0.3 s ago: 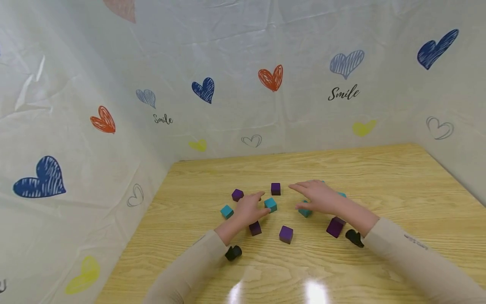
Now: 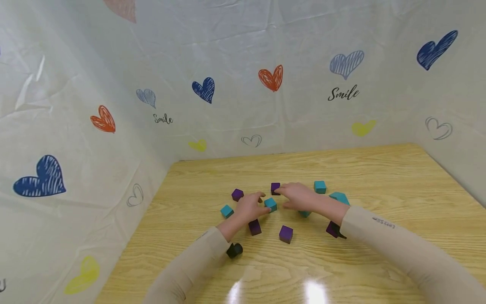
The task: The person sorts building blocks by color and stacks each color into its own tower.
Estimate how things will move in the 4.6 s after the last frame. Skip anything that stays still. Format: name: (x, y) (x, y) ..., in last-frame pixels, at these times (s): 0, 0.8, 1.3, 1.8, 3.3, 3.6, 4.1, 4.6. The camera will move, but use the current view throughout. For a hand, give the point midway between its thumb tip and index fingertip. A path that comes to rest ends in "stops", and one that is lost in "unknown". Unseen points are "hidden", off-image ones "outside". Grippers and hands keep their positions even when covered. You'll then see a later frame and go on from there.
teal cube: (305, 214) (305, 214) (305, 214) (305, 214) (305, 214) (304, 208) (301, 208) (293, 209)
right hand: (278, 202) (271, 205) (276, 209) (279, 211) (303, 206) (304, 207) (301, 209) (293, 209)

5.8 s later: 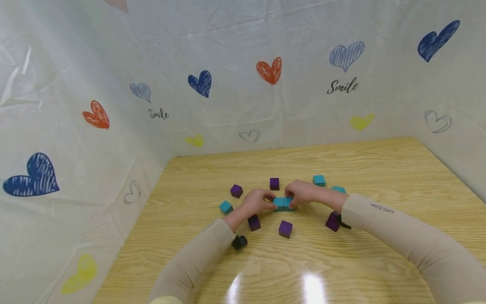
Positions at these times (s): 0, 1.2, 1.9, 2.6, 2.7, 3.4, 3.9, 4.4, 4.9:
teal cube: (319, 181) (319, 181) (318, 182) (318, 182) (318, 182) (313, 185) (302, 190) (293, 195) (288, 198)
right hand: (288, 206) (310, 175) (319, 181) (320, 182) (320, 182) (313, 185) (304, 190) (294, 197) (290, 199)

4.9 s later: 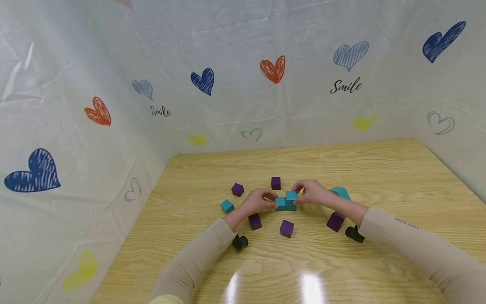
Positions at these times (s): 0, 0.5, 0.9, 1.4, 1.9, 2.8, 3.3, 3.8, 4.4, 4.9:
teal cube: (227, 206) (227, 206) (227, 206) (227, 206) (227, 206) (227, 206) (227, 206) (228, 206) (231, 204) (243, 197)
left hand: (277, 203) (277, 203) (277, 203) (277, 203) (277, 203) (240, 186) (226, 199) (225, 209) (226, 205) (239, 198)

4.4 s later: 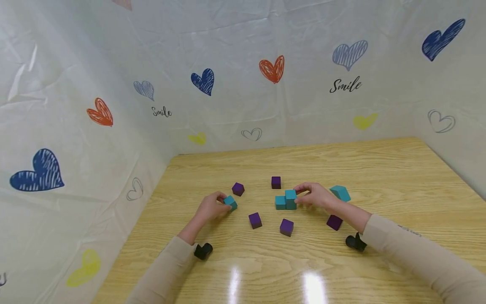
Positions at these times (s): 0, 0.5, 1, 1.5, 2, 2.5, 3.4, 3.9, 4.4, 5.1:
teal cube: (231, 203) (243, 196) (258, 193) (270, 194) (278, 197) stops
left hand: (227, 205) (239, 197) (255, 193) (268, 195) (277, 197) (278, 198) (275, 196) stops
right hand: (293, 196) (293, 196) (293, 196) (293, 196) (292, 197) (293, 196) (292, 197) (292, 197) (292, 197) (299, 187)

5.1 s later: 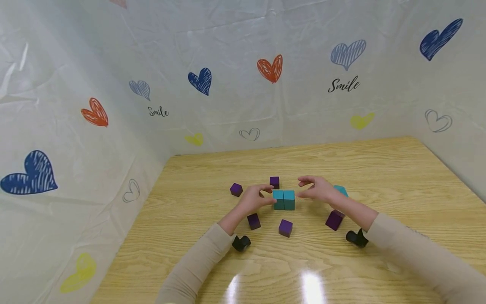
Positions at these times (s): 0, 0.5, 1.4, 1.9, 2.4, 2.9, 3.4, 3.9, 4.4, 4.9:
teal triangular block: (341, 191) (341, 191) (336, 192) (332, 192) (323, 186) (310, 185) (295, 186) (284, 191) stops
right hand: (297, 187) (334, 186) (339, 193) (336, 192) (326, 187) (313, 186) (298, 187) (289, 192) (285, 194) (284, 195)

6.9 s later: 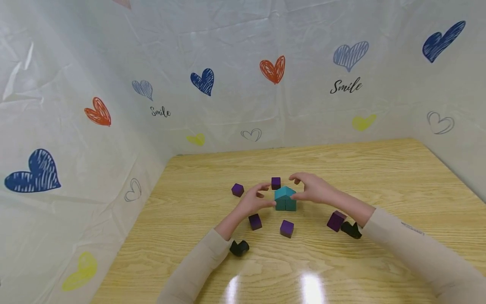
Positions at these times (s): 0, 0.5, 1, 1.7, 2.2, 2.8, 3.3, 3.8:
purple cube: (287, 229) (287, 229) (287, 229) (291, 228) (296, 229) (300, 229) stops
left hand: (272, 194) (274, 211) (282, 227) (288, 229) (292, 230) (297, 230) stops
right hand: (289, 190) (302, 199) (293, 225) (293, 233) (298, 232) (302, 234) (315, 198) (314, 202)

